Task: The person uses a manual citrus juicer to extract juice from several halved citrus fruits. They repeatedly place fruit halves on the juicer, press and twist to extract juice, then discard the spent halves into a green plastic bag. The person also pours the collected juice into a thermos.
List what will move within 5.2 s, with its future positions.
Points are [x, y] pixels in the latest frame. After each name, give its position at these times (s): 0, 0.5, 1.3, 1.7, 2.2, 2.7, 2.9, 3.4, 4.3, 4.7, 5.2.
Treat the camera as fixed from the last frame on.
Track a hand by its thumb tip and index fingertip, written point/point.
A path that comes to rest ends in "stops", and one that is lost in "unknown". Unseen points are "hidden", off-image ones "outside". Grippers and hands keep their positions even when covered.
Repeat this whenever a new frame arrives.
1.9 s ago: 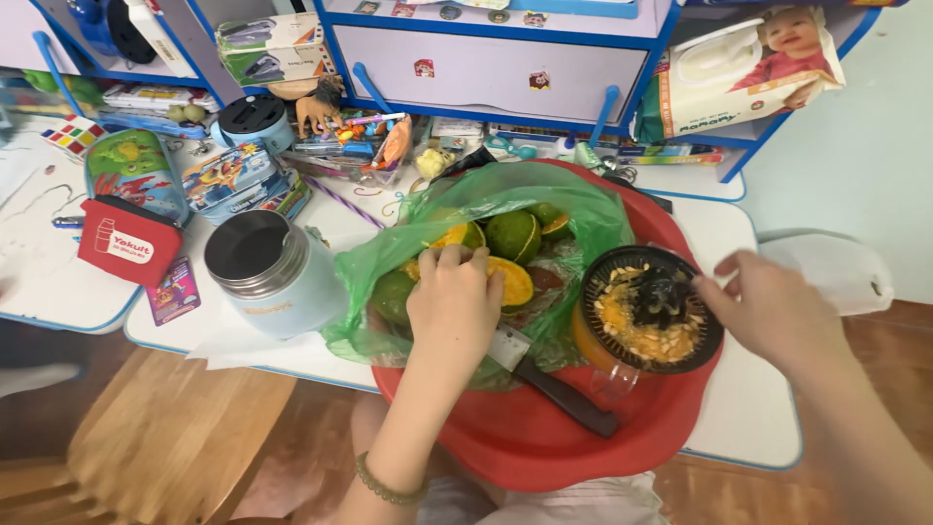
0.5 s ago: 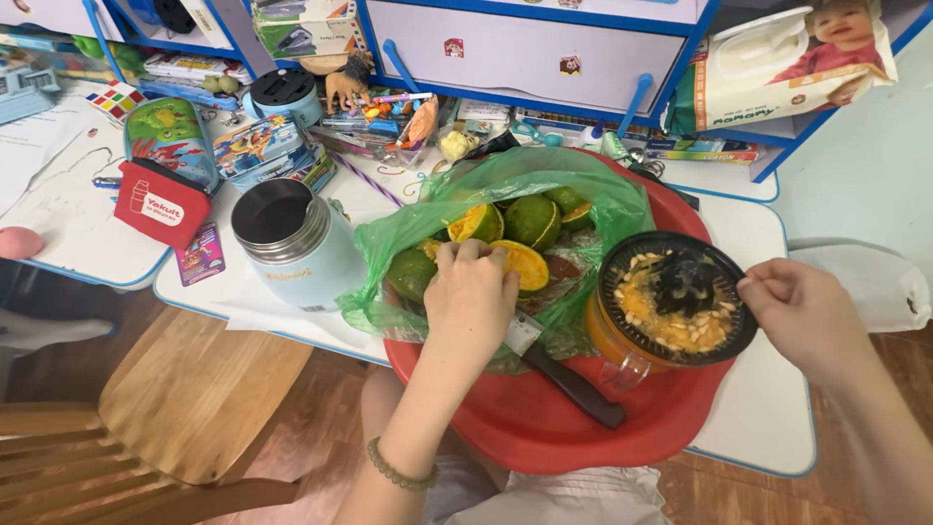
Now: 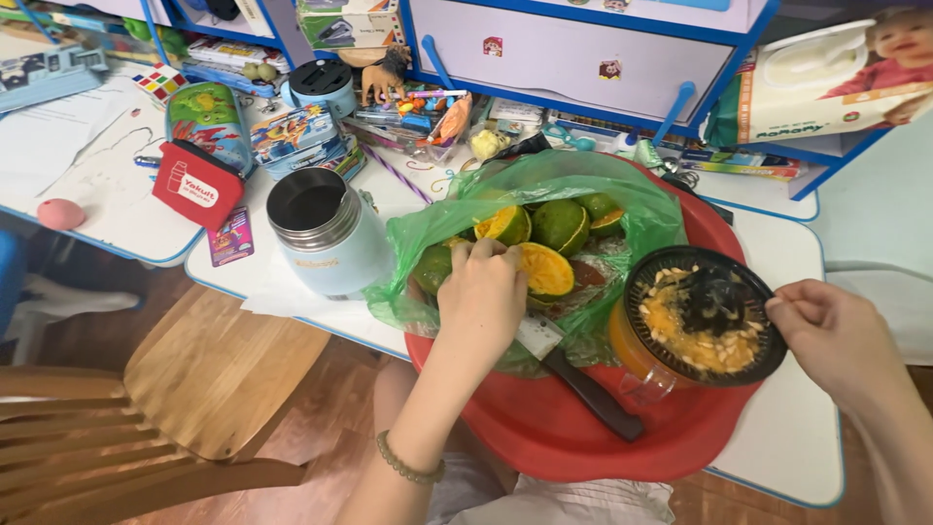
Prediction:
black juicer strainer ring: [706, 315] [687, 288] [532, 226] [533, 224] [546, 213] [542, 210] [549, 211] [545, 219] [525, 214] stops
black juicer reamer cone: [716, 300] [697, 271] [539, 220] [543, 212] [553, 204] [506, 211] [496, 203] [487, 223] [494, 236] [487, 248] [487, 249]
left hand: [518, 279]/[515, 256] [499, 247]/[495, 218] [522, 236]/[502, 213] [546, 237]/[519, 186] [521, 206]/[505, 171] [507, 216]/[503, 191] [492, 213]/[473, 199] [482, 228]/[472, 206] [476, 226]/[464, 211] [457, 246]/[465, 233] [458, 250]/[466, 232]
right hand: [775, 305]/[771, 304] [753, 263]/[748, 260] [585, 204]/[594, 204] [591, 201]/[601, 201] [599, 186]/[609, 187] [603, 177]/[616, 177] [616, 178]/[632, 176] [602, 208]/[624, 193] [577, 249]/[588, 240] [577, 255]/[586, 256] [580, 261]/[592, 264]

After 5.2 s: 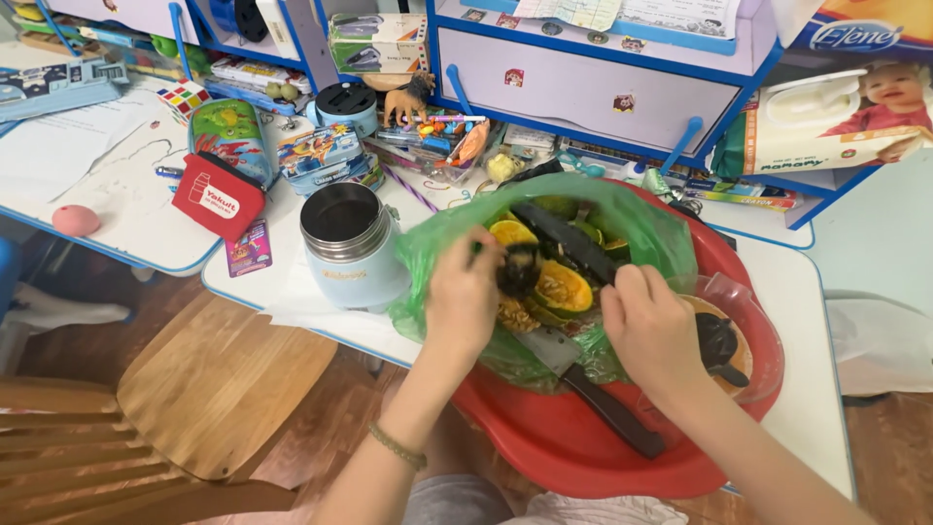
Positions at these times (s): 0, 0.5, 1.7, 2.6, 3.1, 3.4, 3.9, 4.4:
black juicer strainer ring: [566, 242] [598, 240] [761, 334] [569, 254] stops
black juicer reamer cone: [518, 270] [519, 264] [559, 244] [532, 248] [562, 263] stops
clear plastic juicer cup: [714, 343] [714, 343] [714, 343] [714, 343] [714, 343] [804, 391] [788, 382] [867, 407]
left hand: [489, 269]/[498, 253] [482, 264]/[495, 247] [530, 236]/[515, 231] [510, 236]/[504, 232] [573, 286]/[553, 264] [611, 315]/[593, 298] [658, 365]/[641, 352] [718, 393]/[673, 395]
right hand: [611, 284]/[623, 288] [656, 277]/[670, 285] [818, 359]/[842, 373] [631, 286]/[637, 300] [725, 305]/[713, 286] [719, 298]/[712, 294] [724, 293]/[718, 299] [749, 299]/[743, 303]

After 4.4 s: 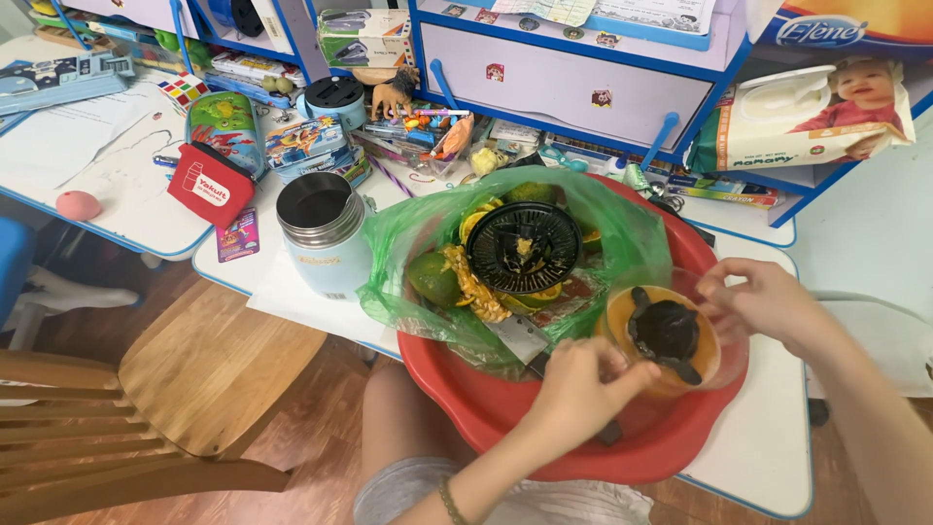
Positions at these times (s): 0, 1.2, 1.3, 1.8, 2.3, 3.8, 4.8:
clear plastic juicer cup: [663, 334] [247, 191] [206, 189] [171, 212] [168, 207] [202, 169] [148, 157]
left hand: [657, 372]/[619, 375] [157, 179]/[159, 214] [108, 184]/[123, 219] [84, 200]/[82, 233] [91, 186]/[90, 222] [222, 102]/[181, 108] [68, 143]/[72, 181]
right hand: [706, 287]/[702, 292] [291, 135]/[274, 105] [238, 135]/[209, 98] [180, 168]/[174, 158] [190, 172]/[184, 160] [293, 156]/[288, 139] [205, 131]/[178, 106]

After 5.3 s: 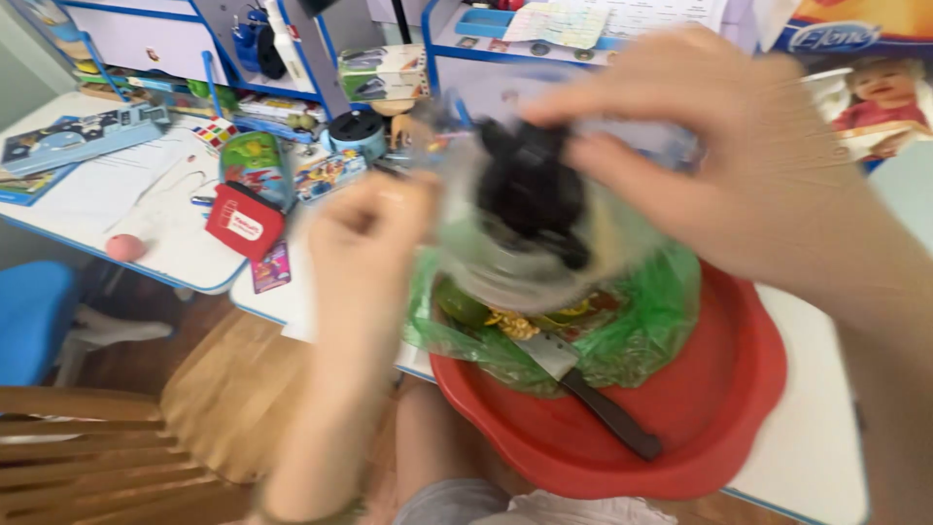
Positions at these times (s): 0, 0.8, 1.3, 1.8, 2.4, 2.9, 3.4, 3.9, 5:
black juicer strainer ring: [551, 256] [551, 256] [544, 261] [533, 277] [639, 285] [710, 347] stops
black juicer reamer cone: [551, 267] [551, 267] [543, 262] [534, 276] [644, 277] [716, 341] [705, 339] stops
clear plastic juicer cup: [532, 204] [697, 358] [712, 365] stops
left hand: [420, 191]/[419, 241] [577, 321]/[554, 338] [506, 290]/[510, 319] [506, 299]/[506, 329] [582, 293]/[581, 322] [653, 330]/[632, 354] [640, 321]/[621, 326] [642, 311]/[622, 320] [626, 327]/[619, 338]
right hand: [610, 164]/[578, 122] [711, 335]/[707, 311] [629, 301]/[621, 264] [552, 272]/[559, 268] [693, 264]/[688, 281] [769, 352]/[778, 354] [719, 356]/[712, 310] [733, 348]/[722, 292] [763, 333]/[751, 309]

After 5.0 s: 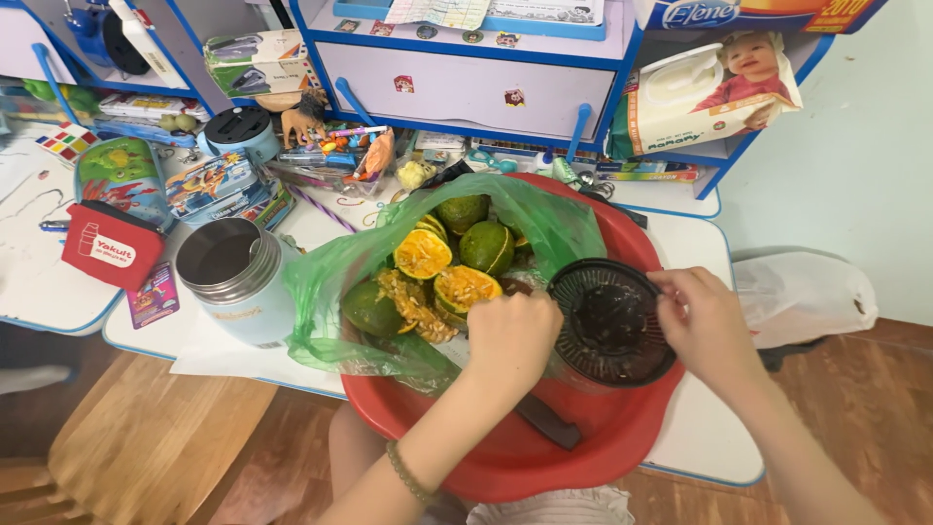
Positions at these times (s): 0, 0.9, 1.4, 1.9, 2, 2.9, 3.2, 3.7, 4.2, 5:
black juicer strainer ring: [612, 321] [610, 314] [592, 313] [600, 323] stops
clear plastic juicer cup: [609, 350] [609, 350] [560, 342] [559, 352] [559, 349] [588, 349] stops
green-skinned orange half: [484, 246] [484, 246] [483, 238] [495, 248] [492, 245] [426, 262] [445, 272] [493, 263] [476, 229] [475, 253]
green-skinned orange half: [504, 252] [504, 252] [499, 241] [506, 251] [503, 246] [487, 298] [503, 271] [576, 272] [642, 273] [631, 291]
left hand: [538, 310]/[532, 321] [553, 285]/[536, 289] [496, 267]/[481, 207] [508, 283]/[482, 215] [506, 282]/[481, 212] [422, 271]/[408, 220] [419, 246]/[437, 248] [478, 231]/[487, 231] [507, 240]/[458, 214] [576, 340]/[555, 277]
right hand: [664, 296]/[652, 274] [664, 296]/[658, 273] [567, 322]/[555, 298] [541, 314]/[529, 293] [541, 310]/[532, 288] [469, 338]/[468, 259] [510, 298]/[483, 251] [570, 295]/[545, 260] [606, 287]/[630, 245] [619, 307]/[667, 279]

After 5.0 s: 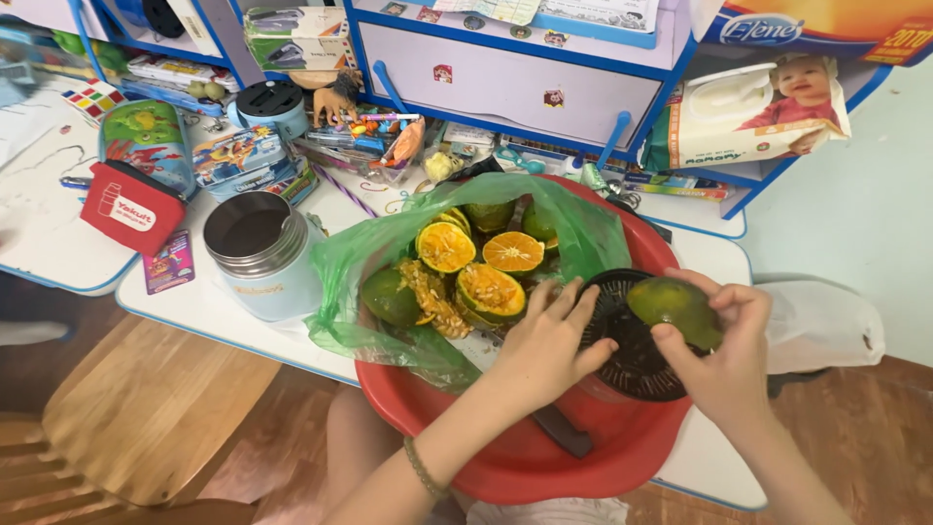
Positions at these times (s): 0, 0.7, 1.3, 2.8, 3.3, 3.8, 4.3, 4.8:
green-skinned orange half: [674, 311] [650, 324] [646, 348] [630, 325] [642, 313] [630, 312] [637, 340] [644, 322]
left hand: [611, 354]/[594, 288] [613, 369]/[612, 305] [600, 356]/[596, 299] [603, 352]/[598, 305] stops
right hand: [659, 325]/[714, 302] [667, 373]/[645, 279] [665, 383]/[650, 310] [624, 362]/[649, 297] [645, 353]/[623, 268] [625, 340]/[664, 297] [646, 373]/[652, 299] [618, 285]/[670, 307]

